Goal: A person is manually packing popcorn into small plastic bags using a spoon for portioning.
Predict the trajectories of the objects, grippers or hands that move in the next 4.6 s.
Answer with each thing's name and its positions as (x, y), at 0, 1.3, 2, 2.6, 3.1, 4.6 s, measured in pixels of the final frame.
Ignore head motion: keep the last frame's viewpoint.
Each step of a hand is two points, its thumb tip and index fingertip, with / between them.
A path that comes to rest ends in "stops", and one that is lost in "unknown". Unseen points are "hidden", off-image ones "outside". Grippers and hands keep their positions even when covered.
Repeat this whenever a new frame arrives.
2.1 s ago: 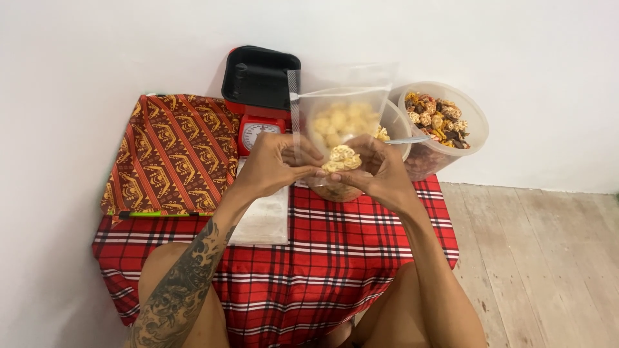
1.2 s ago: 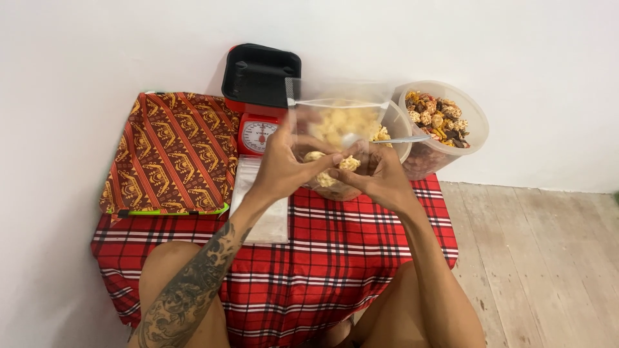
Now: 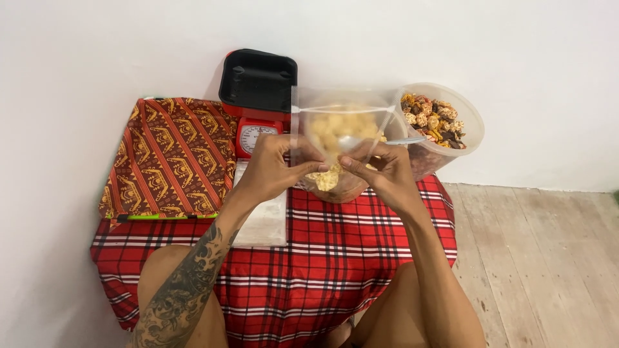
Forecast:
clear plastic zip bag with snacks: (338, 139) (341, 149) (342, 147) (335, 134) (342, 113) (321, 141)
left hand: (327, 168)/(324, 162) (325, 167)/(323, 163) (322, 167)/(319, 162) (338, 176)/(318, 147) (318, 154)/(305, 124) (314, 136)/(307, 122)
right hand: (339, 162)/(342, 162) (338, 172)/(340, 158) (331, 171)/(336, 167) (309, 190)/(321, 136) (338, 154)/(329, 139) (319, 179)/(323, 169)

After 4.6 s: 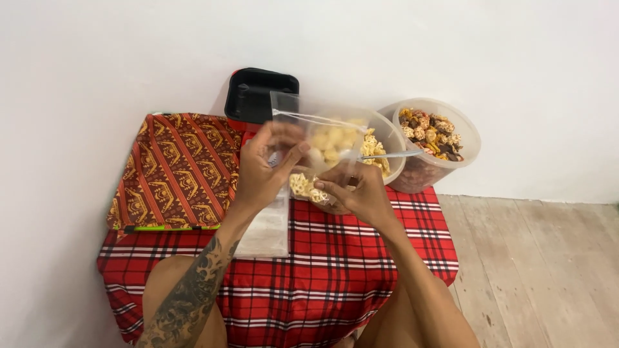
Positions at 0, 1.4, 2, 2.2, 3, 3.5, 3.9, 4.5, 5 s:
clear plastic zip bag with snacks: (317, 152) (320, 174) (347, 159) (324, 173) (291, 163) (291, 165) (290, 166) (293, 166) (294, 170)
metal spoon: (383, 156) (383, 156) (383, 156) (383, 156) (373, 157) (388, 134) (380, 143) (379, 140) (375, 147)
left hand: (310, 147)/(304, 134) (296, 214)/(306, 131) (287, 209)/(284, 128) (320, 224)/(302, 125) (314, 190)/(289, 122) (312, 194)/(291, 128) (311, 195)/(292, 128) (313, 194)/(294, 131) (312, 201)/(300, 136)
right hand: (317, 188)/(320, 179) (344, 171)/(336, 165) (396, 155)/(391, 150) (363, 163)/(359, 160) (391, 159)/(404, 150) (400, 126)/(392, 139) (400, 128)/(392, 130) (413, 129)/(404, 128) (409, 129)/(401, 129)

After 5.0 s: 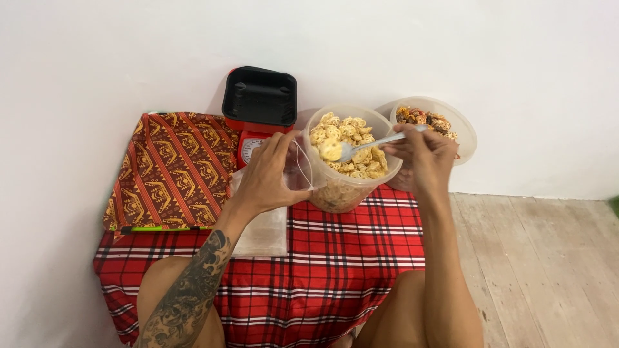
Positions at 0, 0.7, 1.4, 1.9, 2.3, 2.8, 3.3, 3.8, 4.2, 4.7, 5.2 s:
metal spoon: (375, 143) (378, 128) (374, 137) (390, 140) (318, 156) (382, 130) (369, 148) (379, 141) (376, 143) (346, 146) (369, 154)
right hand: (408, 127)/(400, 127) (418, 115)/(405, 116) (401, 127)/(394, 126) (424, 131)/(415, 130) (332, 145)/(325, 151) (421, 116)/(407, 116) (394, 133)/(385, 136) (412, 132)/(401, 131) (410, 129)/(401, 128) (371, 132)/(362, 131) (392, 135)/(385, 138)

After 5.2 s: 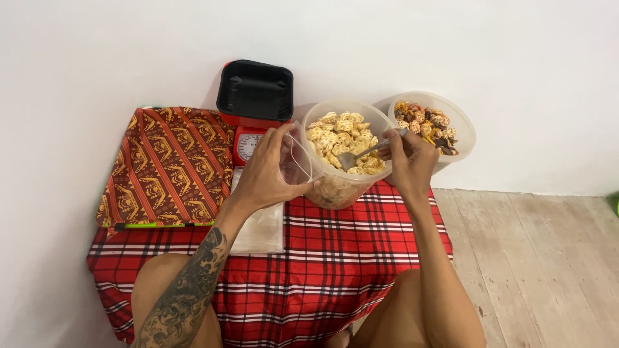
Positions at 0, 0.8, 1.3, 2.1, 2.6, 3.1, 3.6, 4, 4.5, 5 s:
clear plastic zip bag with snacks: (295, 160) (297, 164) (300, 163) (296, 164) (298, 165) (300, 168) (302, 172) (303, 172) (304, 168) (292, 162)
metal spoon: (368, 151) (379, 143) (327, 153) (373, 140) (382, 142) (377, 141) (374, 143) (381, 142) (321, 153) (380, 136)
left hand: (314, 189)/(297, 127) (319, 192)/(300, 131) (321, 194)/(301, 128) (314, 192)/(297, 128) (314, 194)/(297, 130) (317, 199)/(301, 134) (323, 198)/(303, 138) (323, 197)/(301, 139) (328, 189)/(302, 130) (324, 170)/(285, 119)
right hand: (393, 132)/(385, 135) (412, 131)/(402, 132) (343, 143)/(337, 140) (397, 128)/(388, 128) (416, 131)/(406, 133) (409, 129)/(398, 130) (403, 130)/(394, 133) (416, 131)/(405, 130) (331, 141)/(324, 142) (406, 120)/(399, 125)

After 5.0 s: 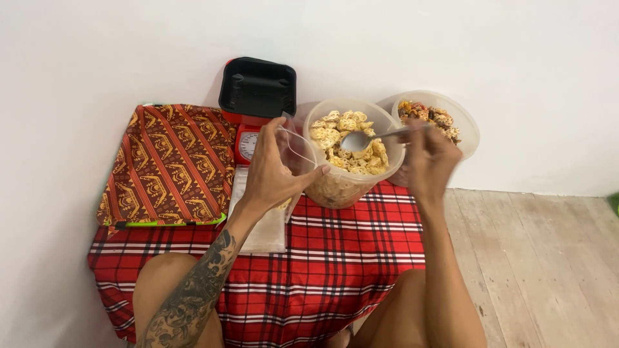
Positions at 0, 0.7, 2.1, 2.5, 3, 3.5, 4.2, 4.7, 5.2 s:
clear plastic zip bag with snacks: (294, 161) (296, 150) (323, 156) (323, 158) (326, 159) (325, 169) (334, 169) (332, 166) (326, 144)
metal spoon: (384, 135) (376, 155) stops
left hand: (326, 170)/(287, 118) (340, 155)/(272, 109) (330, 174)/(313, 134) (333, 174)/(310, 127) (324, 164)/(320, 153) (321, 166)/(315, 155) (319, 173)/(319, 169) (321, 175)/(316, 169) (331, 179)/(312, 147)
right hand: (409, 120)/(402, 125) (314, 184)/(320, 169) (319, 186)/(324, 160) (317, 187)/(319, 165) (331, 170)/(335, 174) (324, 184)/(327, 164) (326, 172)/(329, 165) (323, 169)/(328, 159) (303, 188)/(318, 140)

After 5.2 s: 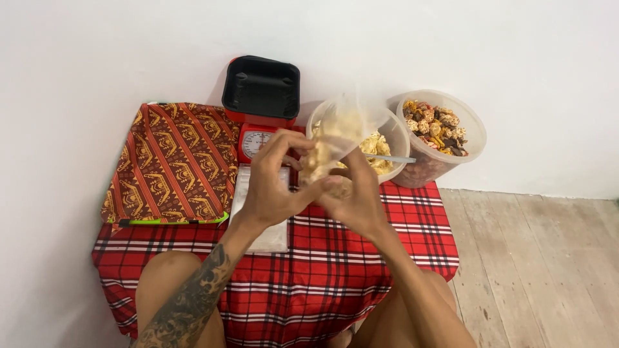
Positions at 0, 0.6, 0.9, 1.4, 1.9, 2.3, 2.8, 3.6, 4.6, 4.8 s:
clear plastic zip bag with snacks: (331, 143) (339, 143) (340, 148) (338, 163) (338, 155) (337, 158) (329, 158) (343, 151) (316, 150) (335, 131)
left hand: (336, 179)/(317, 146) (322, 165)/(313, 162) (327, 177)/(321, 169) (328, 182)/(324, 171) (321, 173)/(319, 162) (324, 175)/(320, 162) (322, 168)/(318, 162) (318, 166)/(314, 164) (317, 152)/(303, 151) (324, 170)/(310, 142)
right hand: (306, 187)/(322, 139) (328, 175)/(329, 160) (330, 171)/(332, 166) (331, 171)/(333, 169) (333, 168)/(338, 164) (331, 171)/(337, 167) (317, 184)/(324, 172) (329, 171)/(331, 163) (293, 209)/(316, 144) (314, 192)/(312, 152)

